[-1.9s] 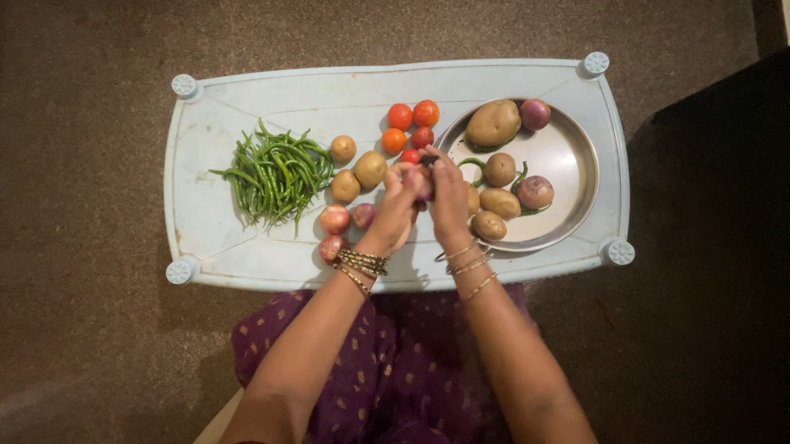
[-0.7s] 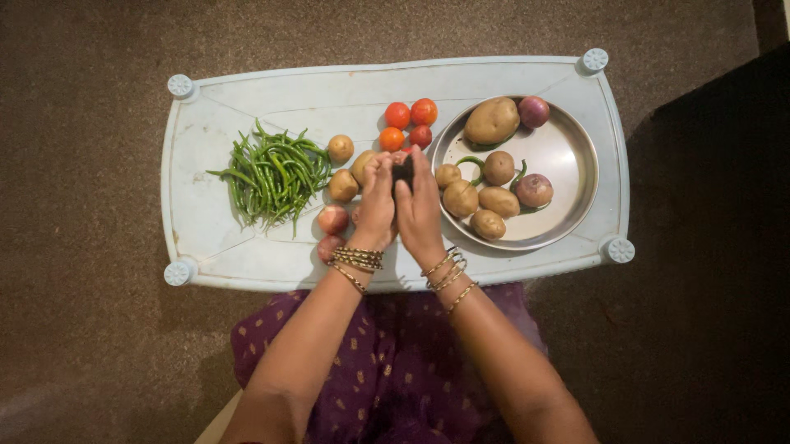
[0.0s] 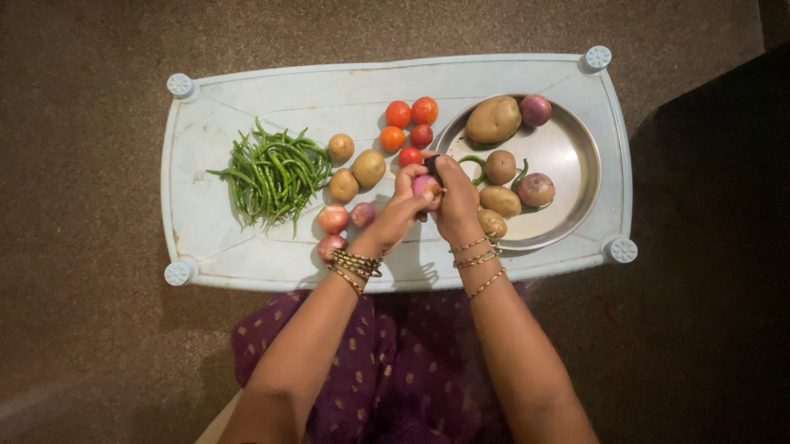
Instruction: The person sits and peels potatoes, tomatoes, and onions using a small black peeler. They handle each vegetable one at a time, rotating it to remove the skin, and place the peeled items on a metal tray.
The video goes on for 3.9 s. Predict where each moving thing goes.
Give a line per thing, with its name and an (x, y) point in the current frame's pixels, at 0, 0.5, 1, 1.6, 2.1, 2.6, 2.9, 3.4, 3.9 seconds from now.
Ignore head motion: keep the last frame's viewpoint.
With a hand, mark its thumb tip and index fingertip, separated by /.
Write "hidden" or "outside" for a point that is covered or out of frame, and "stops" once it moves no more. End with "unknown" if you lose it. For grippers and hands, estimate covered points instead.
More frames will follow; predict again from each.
pink-purple onion: (427, 190) (425, 193) (423, 196) (424, 195) (425, 194) (415, 187) (409, 183) (415, 184) (421, 185)
small black peeler pad: (432, 166) (399, 176) (428, 175) (398, 178) (430, 172) (398, 171) (418, 166) (403, 168) (449, 165)
left hand: (427, 191)/(425, 173) (384, 163)/(398, 154) (421, 186)/(425, 172) (384, 164)/(400, 156) (423, 187)/(429, 172) (384, 164)/(397, 156) (405, 174)/(412, 163) (388, 164)/(397, 159) (407, 174)/(414, 166)
right hand: (442, 160)/(423, 155) (403, 178)/(406, 150) (436, 162)/(416, 160) (400, 180)/(402, 151) (443, 159)/(418, 160) (400, 182)/(402, 152) (425, 165)/(412, 154) (405, 182)/(408, 158) (461, 153)/(455, 147)

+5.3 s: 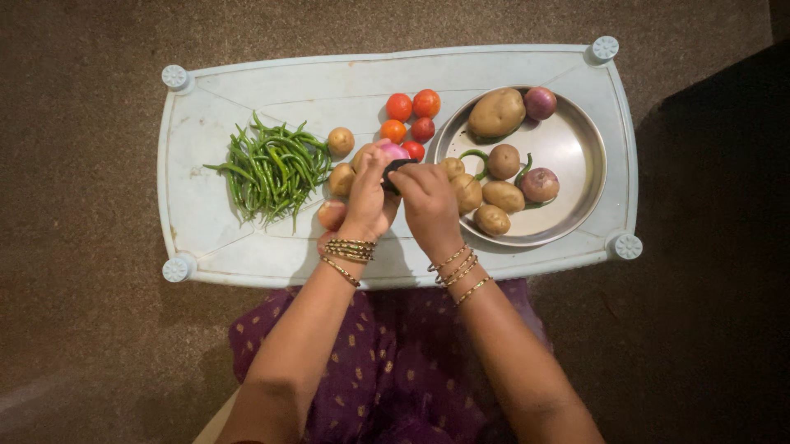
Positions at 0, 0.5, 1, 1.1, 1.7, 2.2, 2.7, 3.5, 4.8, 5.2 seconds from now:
pink-purple onion: (391, 158) (410, 168) (396, 165) (411, 178) (392, 160) (416, 177) (399, 169) (397, 159) (395, 160) (409, 179)
small black peeler pad: (396, 173) (423, 157) (409, 159) (420, 165) (403, 170) (422, 157) (412, 165) (401, 171) (408, 165) (422, 171)
left hand: (374, 150)/(388, 141) (404, 165)/(406, 153) (387, 154)/(397, 151) (404, 164)/(412, 156) (381, 155)/(395, 147) (411, 171)/(409, 156) (389, 158)/(398, 148) (383, 154)/(392, 143) (380, 159)/(402, 153) (399, 163)/(406, 165)
right hand: (403, 187)/(393, 173) (432, 162)/(433, 152) (415, 171)/(415, 162) (427, 164)/(422, 155) (406, 180)/(408, 174) (431, 163)/(429, 155) (412, 176)/(416, 170) (402, 186)/(404, 178) (410, 175)/(410, 169) (427, 166)/(419, 158)

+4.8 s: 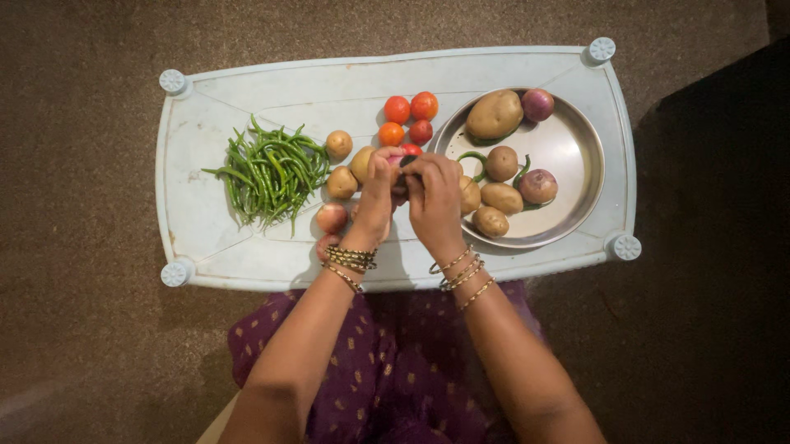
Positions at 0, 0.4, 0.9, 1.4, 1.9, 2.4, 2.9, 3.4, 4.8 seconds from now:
pink-purple onion: (393, 162) (407, 181) (382, 170) (393, 184) (394, 177) (403, 178) (393, 164) (396, 162) (390, 170)
small black peeler pad: (406, 166) (420, 172) (384, 185) (404, 172) (413, 175) (415, 164) (412, 168) (402, 169) (391, 174)
left hand: (378, 161)/(400, 155) (397, 165)/(404, 167) (357, 161)/(394, 162) (368, 163)/(402, 158) (364, 157)/(388, 163) (395, 163)/(407, 157) (371, 155)/(390, 143) (380, 159)/(388, 145) (377, 164)/(397, 159)
right hand: (408, 177)/(408, 171) (425, 168)/(417, 160) (385, 204)/(382, 195) (410, 173)/(406, 162) (419, 174)/(411, 158) (421, 170)/(420, 155) (417, 177)/(416, 170) (406, 185)/(405, 174) (393, 188)/(390, 180)

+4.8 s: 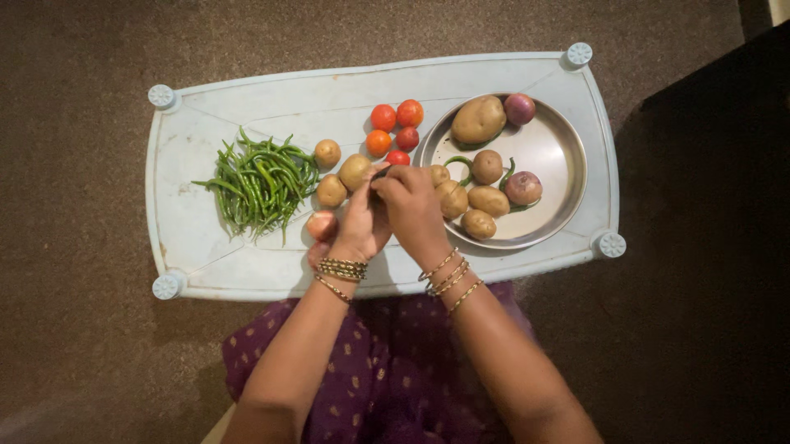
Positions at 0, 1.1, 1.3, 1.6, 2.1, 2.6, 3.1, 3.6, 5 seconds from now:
pink-purple onion: (380, 176) (392, 182) (386, 177) (383, 168) (404, 182) (383, 166) (407, 180) (390, 171) (412, 189)
small black peeler pad: (380, 180) (408, 170) (399, 183) (386, 178) (420, 169) (390, 181) (421, 168) (404, 171) (418, 169)
left hand: (367, 171)/(387, 165) (373, 165)/(391, 156) (369, 164)/(385, 153) (367, 164)/(382, 151) (391, 174)/(397, 161) (367, 161)/(381, 153) (401, 174)/(401, 164) (377, 166)/(390, 161) (405, 181)/(410, 171)
right hand: (382, 194)/(379, 187) (413, 174)/(411, 166) (401, 180)/(409, 174) (382, 195)/(385, 188) (424, 170)/(424, 160) (393, 190)/(396, 182) (427, 170)/(426, 163) (408, 183)/(409, 174) (429, 171)/(423, 163)

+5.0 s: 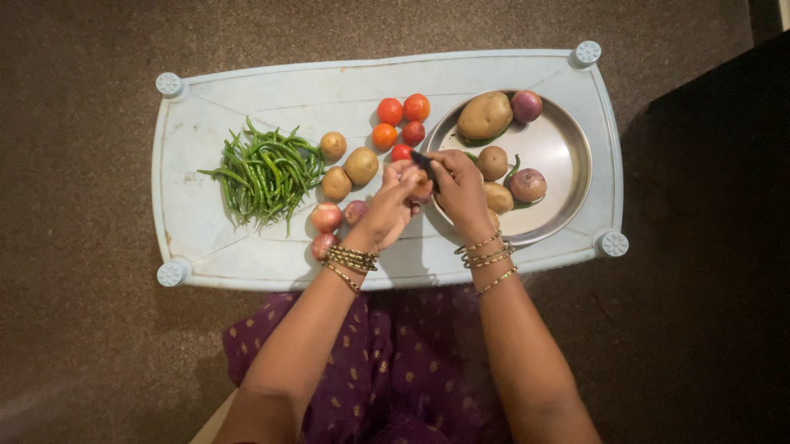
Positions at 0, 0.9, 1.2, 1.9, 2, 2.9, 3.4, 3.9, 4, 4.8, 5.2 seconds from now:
pink-purple onion: (416, 184) (398, 165) (406, 171) (399, 171) (403, 175) (408, 175) (415, 181) (394, 163) (396, 166) (397, 165) (408, 179)
small black peeler pad: (422, 163) (433, 173) (434, 170) (419, 168) (420, 168) (423, 172) (425, 162) (395, 174) (401, 168) (400, 183) (415, 167)
left hand: (409, 175)/(414, 165) (381, 163)/(392, 148) (389, 165)/(399, 153) (388, 161)/(395, 150) (390, 162)/(397, 148) (391, 166)/(403, 155) (405, 169)/(409, 160) (377, 155)/(391, 148) (381, 157)/(393, 148) (385, 160)/(389, 150) (397, 165)/(406, 155)
right hand: (434, 165)/(427, 157) (444, 171)/(441, 162) (455, 163)/(447, 161) (420, 177)/(418, 161) (422, 177)/(420, 161) (425, 172)/(426, 159) (431, 171)/(428, 157) (397, 193)/(393, 182) (405, 184)/(400, 174) (399, 192)/(401, 180) (426, 176)/(423, 162)

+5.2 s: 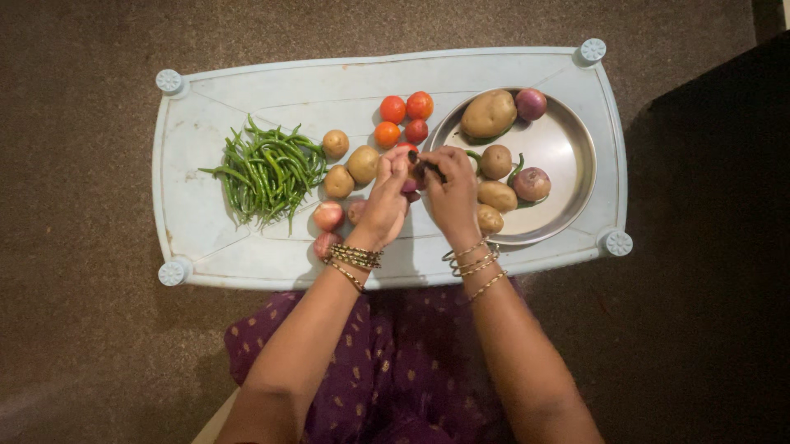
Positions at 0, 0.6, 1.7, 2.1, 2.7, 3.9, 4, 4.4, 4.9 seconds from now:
pink-purple onion: (409, 176) (396, 159) (397, 159) (420, 181) (404, 167) (417, 180) (419, 180) (397, 162) (413, 180)
small black peeler pad: (416, 164) (395, 176) (397, 170) (428, 164) (413, 169) (423, 167) (426, 163) (401, 164) (422, 165)
left hand: (398, 161)/(407, 152) (378, 155)/(390, 144) (381, 154)/(393, 148) (419, 179)/(420, 159) (393, 159)/(401, 150) (416, 174)/(419, 160) (421, 180)/(418, 161) (382, 156)/(390, 145) (412, 171)/(413, 159)
right hand: (428, 173)/(425, 159) (400, 188)/(401, 178) (401, 181)/(402, 174) (438, 164)/(432, 155) (420, 172)/(419, 164) (434, 167)/(428, 160) (436, 163)/(432, 157) (405, 178)/(410, 169) (433, 167)/(429, 158)

